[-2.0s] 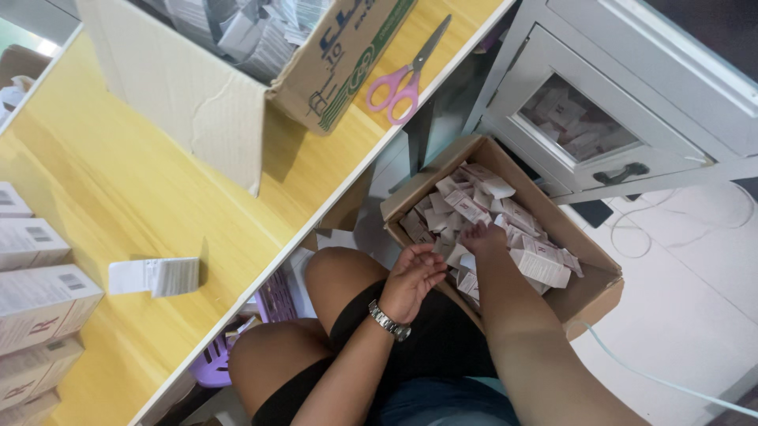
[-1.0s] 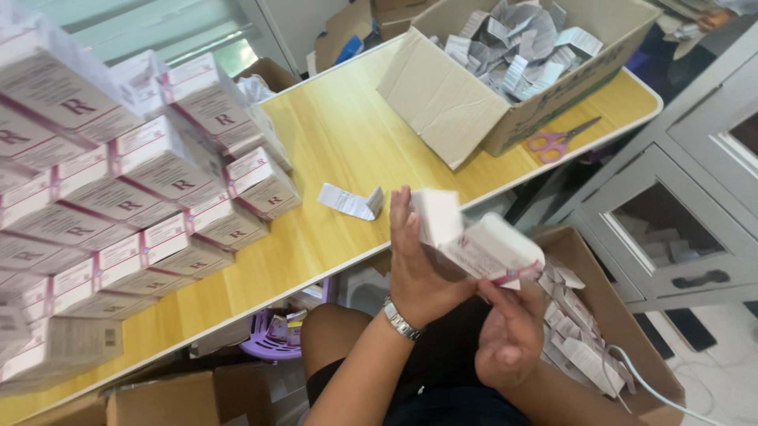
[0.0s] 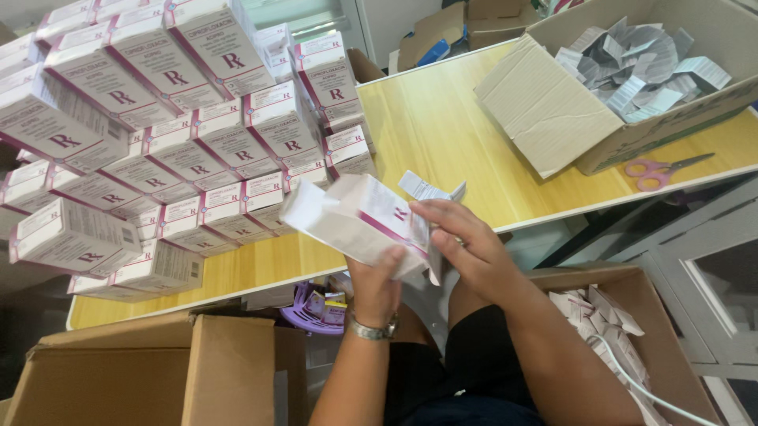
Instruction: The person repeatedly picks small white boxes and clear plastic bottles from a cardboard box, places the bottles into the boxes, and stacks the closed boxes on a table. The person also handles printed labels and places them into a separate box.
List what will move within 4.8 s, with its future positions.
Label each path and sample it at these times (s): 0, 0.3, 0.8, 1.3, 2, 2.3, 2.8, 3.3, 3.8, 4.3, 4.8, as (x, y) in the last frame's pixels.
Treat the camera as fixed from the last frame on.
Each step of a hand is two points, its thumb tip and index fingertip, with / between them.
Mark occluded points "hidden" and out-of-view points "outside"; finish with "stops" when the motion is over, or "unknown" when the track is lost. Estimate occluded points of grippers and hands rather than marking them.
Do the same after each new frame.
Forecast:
white and pink Rx carton: (367, 222) (393, 235) (440, 216) (420, 258) (414, 264) (412, 260) (377, 239) (420, 198) (459, 229) (395, 179) (409, 173)
folded printed paper leaflet: (431, 191) (431, 191) (431, 191) (431, 191) (431, 191) (431, 191) (431, 191) (431, 191) (435, 198) (439, 205) (464, 177)
left hand: (395, 250)/(374, 212) (347, 233)/(385, 205) (439, 291)/(392, 257) (428, 272)/(398, 212) (423, 262)/(358, 206) (414, 254)/(388, 221) (341, 222)/(370, 202) (377, 191)/(393, 189) (423, 246)/(439, 205) (415, 213)/(377, 179) (411, 210)/(374, 174)
right hand: (432, 237)/(415, 208) (420, 293)/(423, 216) (445, 181)/(438, 151) (424, 208)/(398, 186) (432, 216)/(417, 217) (417, 229)/(413, 220) (452, 219)/(430, 177) (451, 199)/(443, 178) (441, 212)/(439, 189) (436, 215)/(443, 197) (474, 179)/(485, 180)

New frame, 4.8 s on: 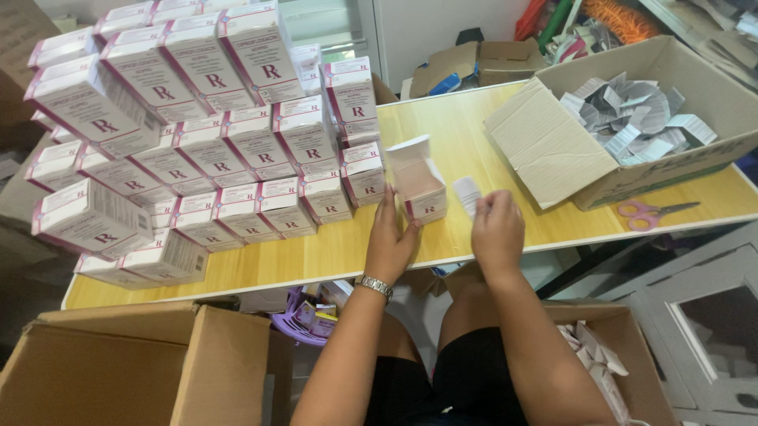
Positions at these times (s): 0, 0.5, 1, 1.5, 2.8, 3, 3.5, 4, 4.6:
folded printed paper leaflet: (469, 196) (492, 190) (449, 201) (449, 201) (449, 201) (449, 201) (449, 201) (449, 201) (440, 275)
clear plastic bottle: hidden hidden hidden hidden hidden outside (44, 343) (378, 232) (397, 243)
left hand: (417, 221)/(387, 184) (413, 253)/(381, 214) (388, 278)/(383, 248) (175, 239)/(143, 210) (258, 398)/(235, 386) (244, 417)/(225, 398) (119, 364)/(129, 299) (380, 239)/(374, 211) (396, 259)/(389, 225)
right hand: (479, 200)/(489, 202) (487, 193)/(513, 180) (473, 181)/(492, 169) (204, 371)/(185, 361) (126, 411)/(122, 404) (144, 408)/(136, 404) (168, 387)/(154, 323) (430, 224)/(469, 185) (464, 247)/(469, 238)

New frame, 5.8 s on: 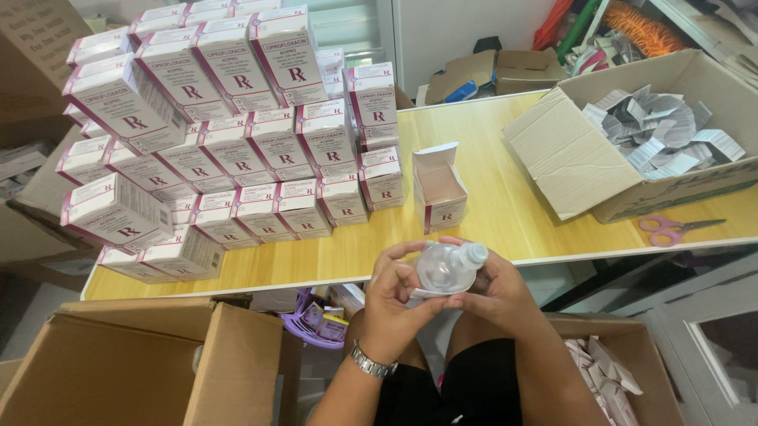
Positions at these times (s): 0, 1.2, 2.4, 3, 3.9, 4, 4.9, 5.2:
folded printed paper leaflet: (429, 295) (452, 248) (436, 175) (433, 191) (434, 191) (436, 190) hidden hidden
clear plastic bottle: (448, 267) (472, 246) (457, 178) (447, 172) (446, 179) (449, 177) (443, 199) hidden
left hand: (449, 298)/(421, 280) (462, 291)/(435, 281) (444, 213)/(395, 178) (450, 215)/(416, 185) (447, 222)/(423, 187) (449, 222)/(424, 185) (451, 224)/(408, 182) (449, 220)/(406, 181)
right hand: (450, 303)/(447, 242) (458, 261)/(466, 225) (446, 200)/(449, 155) (446, 195)/(431, 166) (435, 202)/(435, 173) (431, 199)/(437, 170) (440, 193)/(440, 186) (435, 210)/(438, 210)

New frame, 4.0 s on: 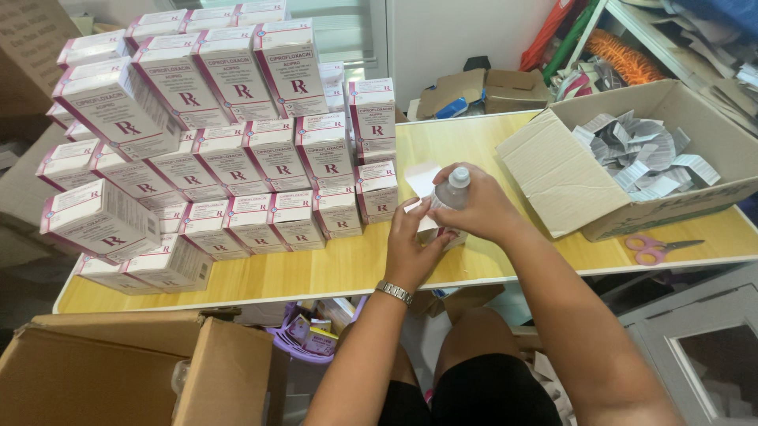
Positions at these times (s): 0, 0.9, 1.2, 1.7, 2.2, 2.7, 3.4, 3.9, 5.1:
white and pink Rx carton: (436, 219) (441, 218) (439, 215) (452, 215) (448, 216) (447, 218) (448, 220) (446, 212) (381, 142)
clear plastic bottle: (452, 192) (444, 213) hidden hidden hidden hidden hidden hidden hidden
left hand: (449, 236)/(425, 198) (451, 238)/(410, 194) (449, 234)/(408, 194) (451, 234)/(438, 203) (446, 230)/(420, 191) (446, 233)/(423, 194) (437, 257)/(417, 224) (398, 289)/(369, 266) (496, 288)/(494, 261)
right hand: (434, 213)/(441, 185) (442, 208)/(442, 200) (436, 224)/(438, 223) (473, 200)/(487, 165) (459, 219)/(445, 208) (450, 217)/(446, 207) (441, 229)/(450, 214) (435, 230)/(444, 199) (619, 166)/(651, 144)

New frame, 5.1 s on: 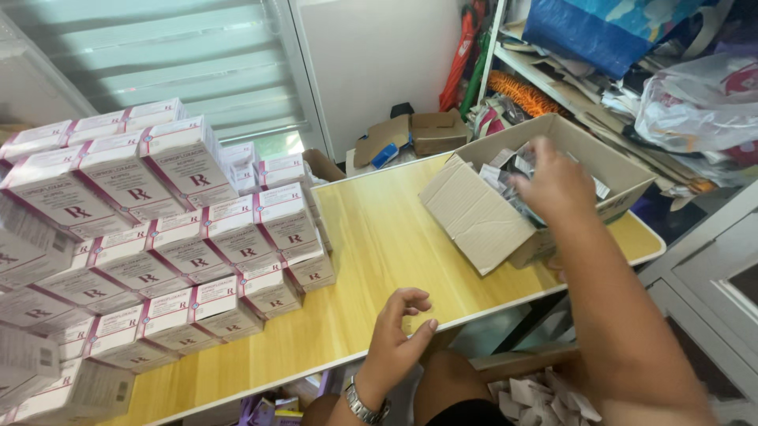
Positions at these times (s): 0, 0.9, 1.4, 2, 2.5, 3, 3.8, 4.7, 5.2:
curled printed paper leaflet: hidden (404, 213) (399, 254) stops
white and pink Rx carton: hidden hidden hidden hidden hidden (563, 365) (470, 361) (431, 338) (420, 342)
left hand: (431, 324)/(424, 298) (393, 279)/(369, 250) (392, 286)/(380, 255) (473, 371)/(485, 365) (482, 378)/(492, 373) (484, 381)/(472, 351) (455, 372)/(444, 322) (426, 370)/(405, 315) (412, 374)/(394, 318)
right hand: (513, 183)/(533, 160) (409, 261)/(395, 225) (474, 311)/(460, 280) outside outside (564, 379)/(571, 375) outside (451, 418)/(459, 393) (436, 403)/(450, 388)

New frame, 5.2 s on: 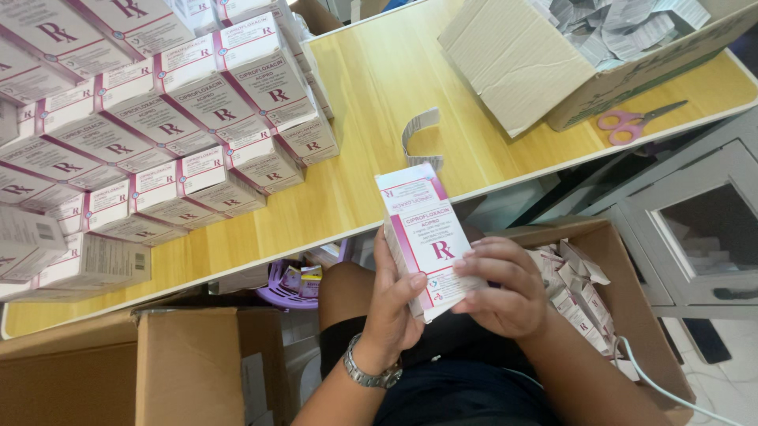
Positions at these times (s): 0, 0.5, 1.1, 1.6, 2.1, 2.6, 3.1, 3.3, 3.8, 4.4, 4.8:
white and pink Rx carton: (430, 241) (412, 240) (400, 231) (389, 231) (389, 231) (356, 181) (342, 174) (347, 164) (315, 179) stops
left hand: (419, 276)/(402, 212) (419, 277)/(380, 212) (389, 256)/(372, 206) (394, 260)/(360, 209) (395, 263)/(352, 213) (383, 208)/(326, 183) (389, 201)/(311, 176) (388, 211)/(305, 173) (126, 414)/outside outside outside
right hand: (445, 305)/(463, 291) (426, 324)/(440, 288) (413, 308)/(419, 295) (410, 301)/(407, 294) (421, 285)/(421, 241) (380, 219)/(378, 194) (373, 179)/(373, 151) (378, 164)/(384, 135) (364, 200)/(376, 171) (319, 243)/(320, 222) (244, 278)/(238, 265)

